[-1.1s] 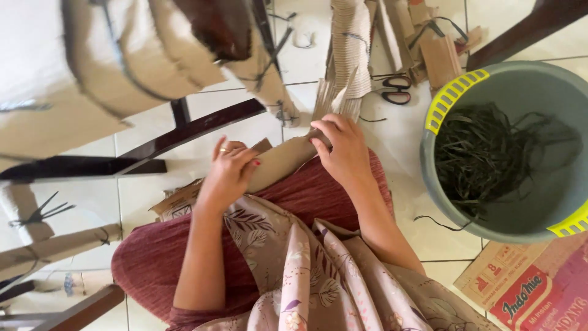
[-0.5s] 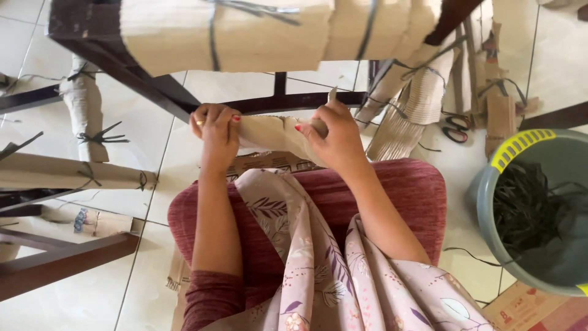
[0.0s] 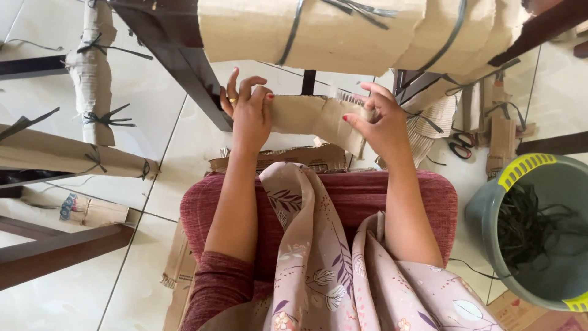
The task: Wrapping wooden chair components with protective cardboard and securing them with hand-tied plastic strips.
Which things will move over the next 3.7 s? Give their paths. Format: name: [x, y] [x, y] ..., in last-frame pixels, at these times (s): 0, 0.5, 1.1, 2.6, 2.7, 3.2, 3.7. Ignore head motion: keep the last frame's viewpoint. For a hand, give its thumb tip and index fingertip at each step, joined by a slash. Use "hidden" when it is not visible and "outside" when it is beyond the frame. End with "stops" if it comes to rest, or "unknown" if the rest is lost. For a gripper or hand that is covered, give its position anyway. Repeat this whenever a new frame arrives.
left hand: [270, 93]/[269, 99] [271, 85]/[266, 91] [267, 84]/[260, 89] [278, 94]/[276, 92] [282, 95]/[276, 95] [289, 124]/[307, 89] [285, 121]/[304, 88]
right hand: [345, 117]/[363, 119] [343, 101]/[371, 106] [348, 98]/[370, 93] [346, 109]/[351, 94] [340, 120]/[357, 93] [338, 115]/[361, 88] [382, 130]/[384, 122]

